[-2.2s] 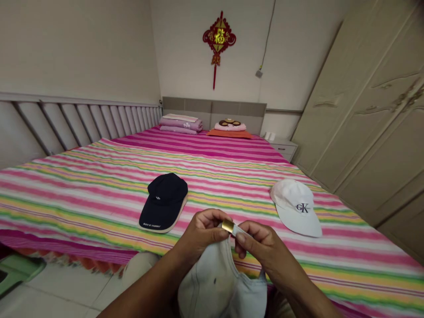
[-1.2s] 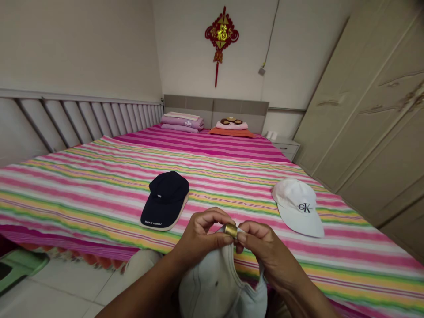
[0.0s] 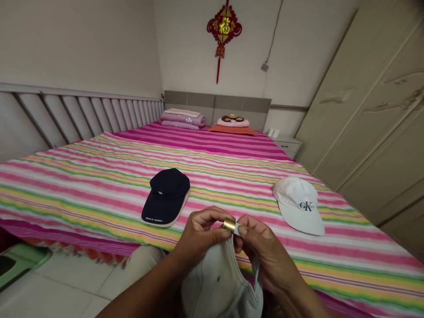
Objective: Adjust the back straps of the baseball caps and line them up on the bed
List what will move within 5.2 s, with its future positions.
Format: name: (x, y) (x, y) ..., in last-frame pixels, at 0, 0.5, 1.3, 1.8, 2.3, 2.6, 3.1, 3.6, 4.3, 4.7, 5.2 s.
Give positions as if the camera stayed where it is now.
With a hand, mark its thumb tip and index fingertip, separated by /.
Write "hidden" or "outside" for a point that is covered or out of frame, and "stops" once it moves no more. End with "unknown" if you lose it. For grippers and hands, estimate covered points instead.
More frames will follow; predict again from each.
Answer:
white cap with pony logo: (219, 281) (221, 282) (222, 271) (221, 271) (220, 270) (220, 271) (223, 274) (223, 276) (221, 277) (228, 273) (228, 274)
left hand: (230, 235)/(230, 220) (233, 235)/(233, 219) (232, 230)/(233, 214) (233, 231)/(234, 215) (231, 229)/(231, 214) (234, 233)/(235, 218) (235, 235)/(235, 222) (237, 237)/(235, 223) (235, 237)/(234, 223) (232, 211)/(233, 213) (232, 214)/(225, 220)
right hand: (237, 225)/(242, 236) (239, 225)/(243, 235) (237, 220)/(240, 229) (238, 221)/(242, 232) (238, 222)/(239, 229) (236, 225)/(240, 233) (239, 226)/(243, 235) (240, 229)/(242, 237) (237, 231)/(240, 238) (238, 228)/(235, 211) (241, 229)/(243, 229)

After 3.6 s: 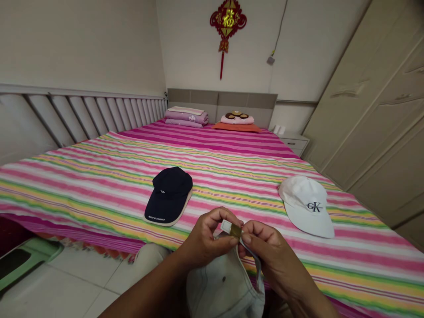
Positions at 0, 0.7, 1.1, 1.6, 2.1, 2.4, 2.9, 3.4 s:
left hand: (239, 241)/(237, 226) (237, 241)/(236, 225) (233, 213)/(235, 215) (233, 216)/(227, 222) (241, 219)/(239, 233) (238, 229)/(232, 235) (236, 233)/(233, 235) (237, 236)/(233, 235)
right hand: (242, 232)/(244, 241) (239, 234)/(242, 242) (240, 231)/(237, 213) (243, 232)/(245, 232) (244, 230)/(242, 227) (240, 233)/(247, 242) (239, 235)/(245, 238) (240, 234)/(245, 238)

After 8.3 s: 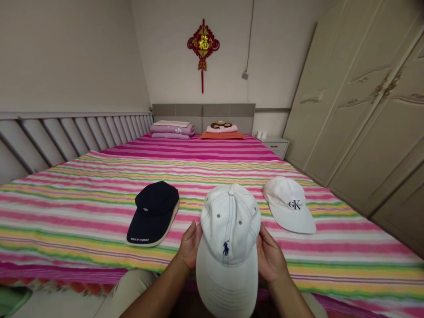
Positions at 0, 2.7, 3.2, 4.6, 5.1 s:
white cap with pony logo: (229, 245) (236, 228) (248, 207) (250, 203) (250, 202)
right hand: (254, 223)/(249, 216) (261, 254)/(256, 240) (267, 224)/(265, 216) unknown

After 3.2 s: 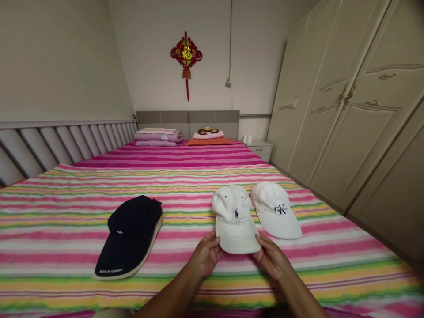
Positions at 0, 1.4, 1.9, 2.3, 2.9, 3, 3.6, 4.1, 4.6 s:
white cap with pony logo: (235, 218) (237, 211) stops
dark navy baseball cap: (131, 234) (131, 234) (131, 234) (131, 234) (131, 234) (131, 234) (131, 234) (131, 234) (130, 224)
left hand: (221, 238)/(220, 231) (227, 229)/(226, 222) (236, 241)/(232, 224) (235, 240)/(231, 222) (207, 275)/(210, 258) (196, 282)/(199, 266) (124, 280)/(123, 284) (115, 284)/(116, 280) (116, 250)/(112, 249)

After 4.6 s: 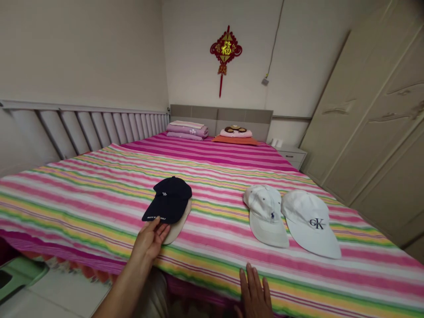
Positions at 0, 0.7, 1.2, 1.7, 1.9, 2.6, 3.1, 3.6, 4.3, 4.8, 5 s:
dark navy baseball cap: (170, 201) (229, 260) (234, 276) (237, 283) (236, 293) (241, 311) (242, 312) (242, 313) (245, 314) (243, 316) outside
left hand: (161, 218)/(159, 217) (211, 308)/(217, 288) (201, 249)/(209, 249) (201, 242)/(204, 243) (195, 250)/(198, 249) (217, 263)/(223, 255) (236, 272)/(239, 248) (228, 265)/(238, 247) (247, 269)/(250, 245) (249, 275)/(248, 259) (245, 265)/(242, 253)
right hand: (241, 298)/(241, 270) (258, 233)/(248, 227) (267, 253)/(254, 247) (279, 288)/(265, 262) (287, 296)/(273, 273) (295, 288)/(290, 283) (295, 272)/(286, 276) (300, 274)/(291, 273) (248, 262)/(251, 267) (249, 256)/(251, 267) (252, 252)/(250, 265)

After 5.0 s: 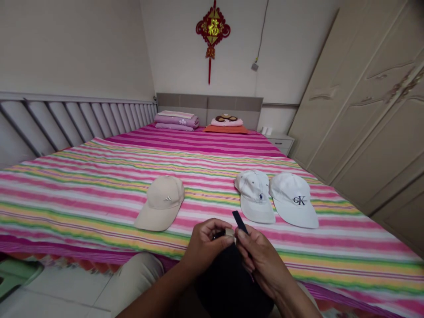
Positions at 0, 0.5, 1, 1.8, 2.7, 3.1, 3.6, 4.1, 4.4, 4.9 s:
dark navy baseball cap: (231, 283) (232, 284) (231, 283) (228, 284) (226, 284) (226, 284) (225, 286) (225, 287) (225, 289) (227, 290)
left hand: (233, 239)/(230, 230) (224, 230)/(225, 225) (222, 231)/(222, 224) (224, 240)/(223, 228) (223, 240)/(223, 229) (223, 241)/(223, 231) (222, 242)/(223, 233) stops
right hand: (238, 227)/(238, 239) (243, 232)/(249, 246) (238, 232)/(244, 246) (232, 234)/(237, 245) (231, 233)/(235, 242) stops

